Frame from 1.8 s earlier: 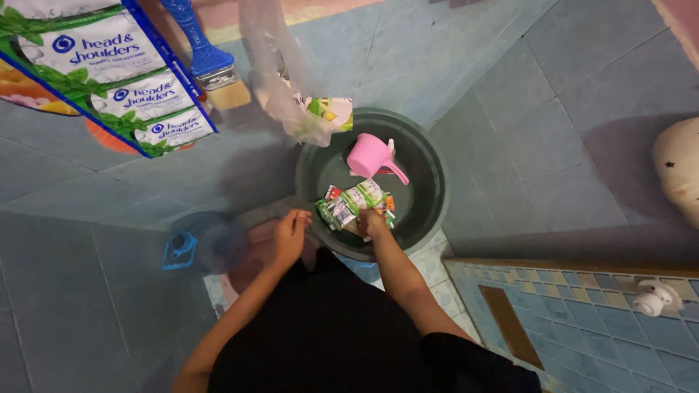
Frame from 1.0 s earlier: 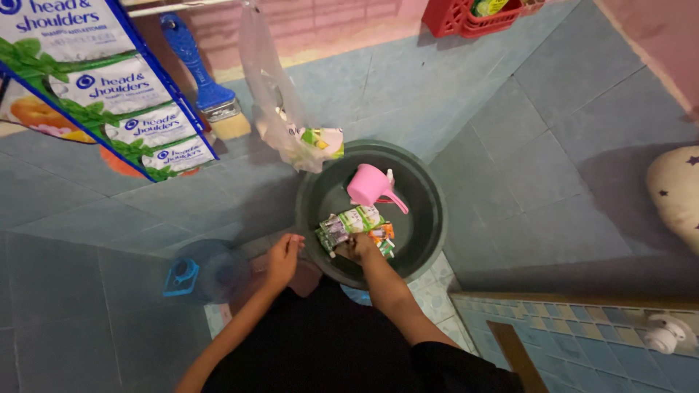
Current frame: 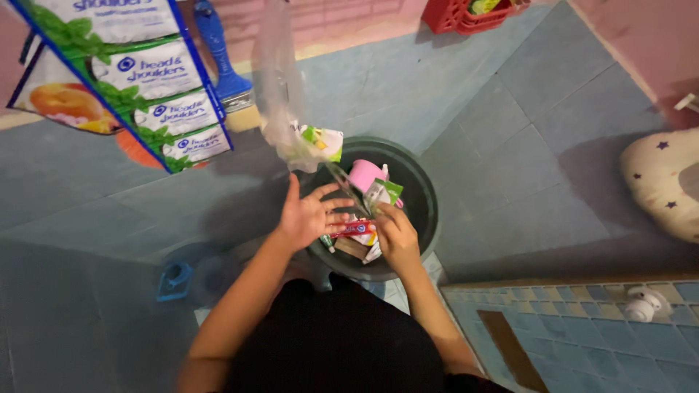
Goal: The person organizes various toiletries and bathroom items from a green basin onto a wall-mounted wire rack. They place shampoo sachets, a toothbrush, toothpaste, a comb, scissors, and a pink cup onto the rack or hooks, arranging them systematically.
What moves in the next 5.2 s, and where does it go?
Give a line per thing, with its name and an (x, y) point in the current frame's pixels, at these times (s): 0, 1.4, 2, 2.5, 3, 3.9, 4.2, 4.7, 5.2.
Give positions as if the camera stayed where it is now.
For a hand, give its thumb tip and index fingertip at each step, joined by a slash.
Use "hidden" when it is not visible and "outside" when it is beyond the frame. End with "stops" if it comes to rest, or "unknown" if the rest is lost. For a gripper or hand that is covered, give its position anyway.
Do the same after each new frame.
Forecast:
green Dove shampoo sachet strip: (366, 193) (215, 95) (155, 38) (163, 22) (170, 7) (233, 28) (277, 30) (235, 29) (225, 35)
left hand: (292, 173)/(341, 187) (139, 114)/(147, 78) outside unknown
right hand: (376, 223)/(378, 219) outside unknown

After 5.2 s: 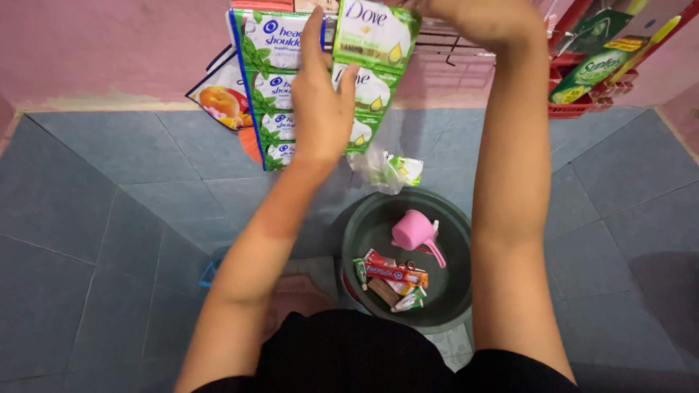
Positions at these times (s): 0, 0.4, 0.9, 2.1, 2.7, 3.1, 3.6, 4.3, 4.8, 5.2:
red and orange Formula toothbrush pack: (395, 273) (395, 273) (395, 273) (404, 260) (407, 250) (437, 241) (435, 201) outside (637, 36) outside
left hand: (354, 65)/(318, 12) (344, 83)/(302, 44) (343, 101)/(316, 74) (367, 243)/(369, 230) (373, 243)/(376, 232) (407, 247)/(409, 229) (430, 233)/(436, 218) (418, 193)/(422, 171) (399, 199)/(403, 184) (462, 216)/(471, 203)

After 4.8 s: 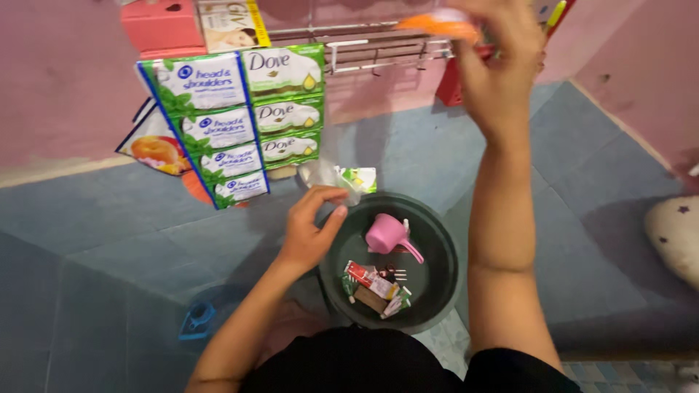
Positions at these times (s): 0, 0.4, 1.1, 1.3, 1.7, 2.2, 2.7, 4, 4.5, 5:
red and orange Formula toothbrush pack: (459, 24) (591, 38) (543, 11) (537, 10) (537, 15) (517, 20) (519, 26) hidden hidden hidden
small white and green toothpaste tube: (398, 301) (398, 301) (398, 301) (398, 301) (398, 301) (398, 301) (398, 301) (398, 301) (405, 306) (391, 280)
left hand: (344, 209)/(344, 193) (410, 212)/(415, 198) (457, 181)/(460, 173) (454, 175)/(457, 167) (450, 176)/(453, 167) (478, 151)/(481, 141) (465, 157)/(467, 149) (345, 274)/(345, 270) (340, 274)/(340, 270) (383, 281)/(383, 271)
right hand: (462, 32)/(467, 13) (572, 49)/(584, 37) (548, 8)/outside (542, 5)/outside (543, 4)/outside (508, 39)/(519, 30) (508, 44)/(518, 37) (407, 278)/(413, 276) (412, 282)/(414, 282) (411, 257)/(406, 254)

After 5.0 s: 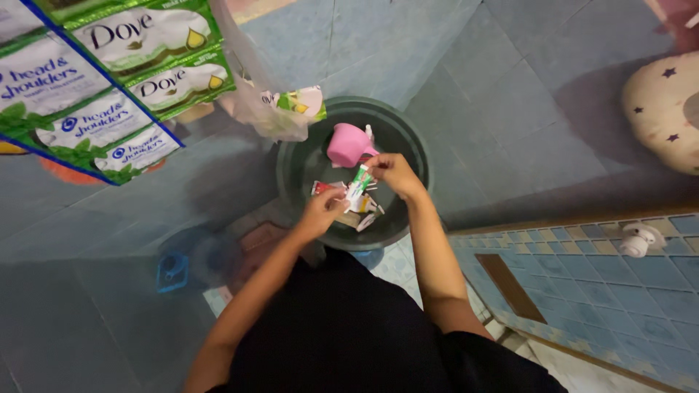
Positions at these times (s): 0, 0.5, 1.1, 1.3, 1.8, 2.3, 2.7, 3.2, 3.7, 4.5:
small white and green toothpaste tube: (356, 189) (357, 165) (387, 87) outside outside outside outside outside outside outside
left hand: (345, 203)/(344, 192) (348, 190)/(351, 175) (323, 149)/(315, 113) (294, 138)/(294, 112) (267, 99)/(273, 78) (183, 3)/outside outside outside outside (153, 12)/outside
right hand: (371, 172)/(366, 169) (368, 152)/(364, 156) (393, 88)/(402, 68) outside outside outside outside outside outside outside

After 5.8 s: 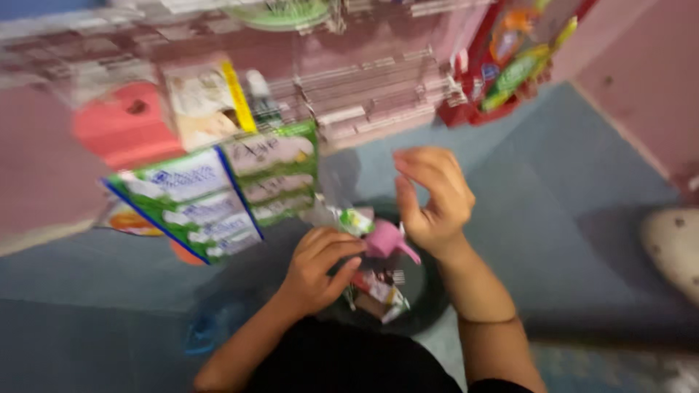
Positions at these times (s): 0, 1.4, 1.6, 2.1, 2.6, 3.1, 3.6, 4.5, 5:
small white and green toothpaste tube: (394, 324) (394, 324) (394, 324) (403, 325) (401, 309) (424, 274) (448, 269) (293, 169) (309, 110)
left hand: (358, 260)/(359, 247) (335, 299)/(335, 294) (343, 296)/(343, 290) (363, 295)/(363, 290) (377, 296)/(377, 288) (390, 268)/(387, 261) (403, 268)/(399, 252) (317, 202)/(297, 159) (330, 130)/(320, 85)
right hand: (399, 173)/(401, 163) (391, 309)/(395, 304) (387, 319)/(388, 315) (387, 333)/(391, 320) (386, 314)/(388, 309) (421, 268)/(418, 265) (462, 235)/(459, 235) (377, 154)/(390, 151) (334, 124)/(324, 80)

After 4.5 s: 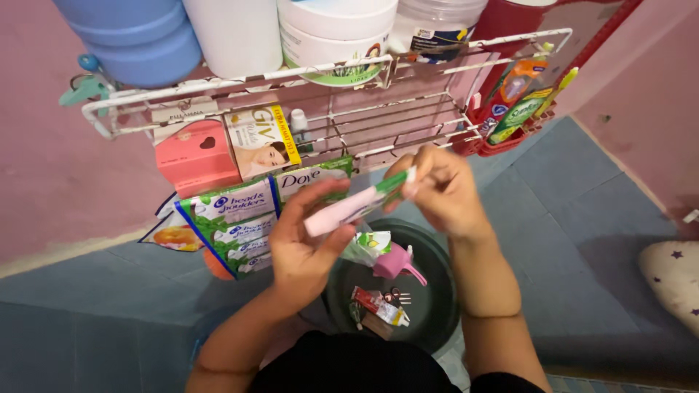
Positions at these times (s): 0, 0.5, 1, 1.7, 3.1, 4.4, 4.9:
small white and green toothpaste tube: (360, 203) (367, 151) (339, 106) (310, 118) hidden hidden hidden
small dark green tube: (356, 313) (356, 313) (356, 313) (356, 313) (356, 313) (357, 318) (388, 288)
left hand: (350, 227)/(333, 187) (365, 161)/(361, 122) (285, 187)/(280, 164) (284, 201)/(280, 176) (370, 295)/(372, 294) (331, 336)/(335, 328) (390, 297)/(388, 288)
right hand: (407, 185)/(418, 182) (367, 155)/(366, 118) (351, 114)/(358, 100) (328, 108)/(322, 94) (401, 277)/(409, 280) (353, 321)/(361, 310) (396, 304)/(401, 296)

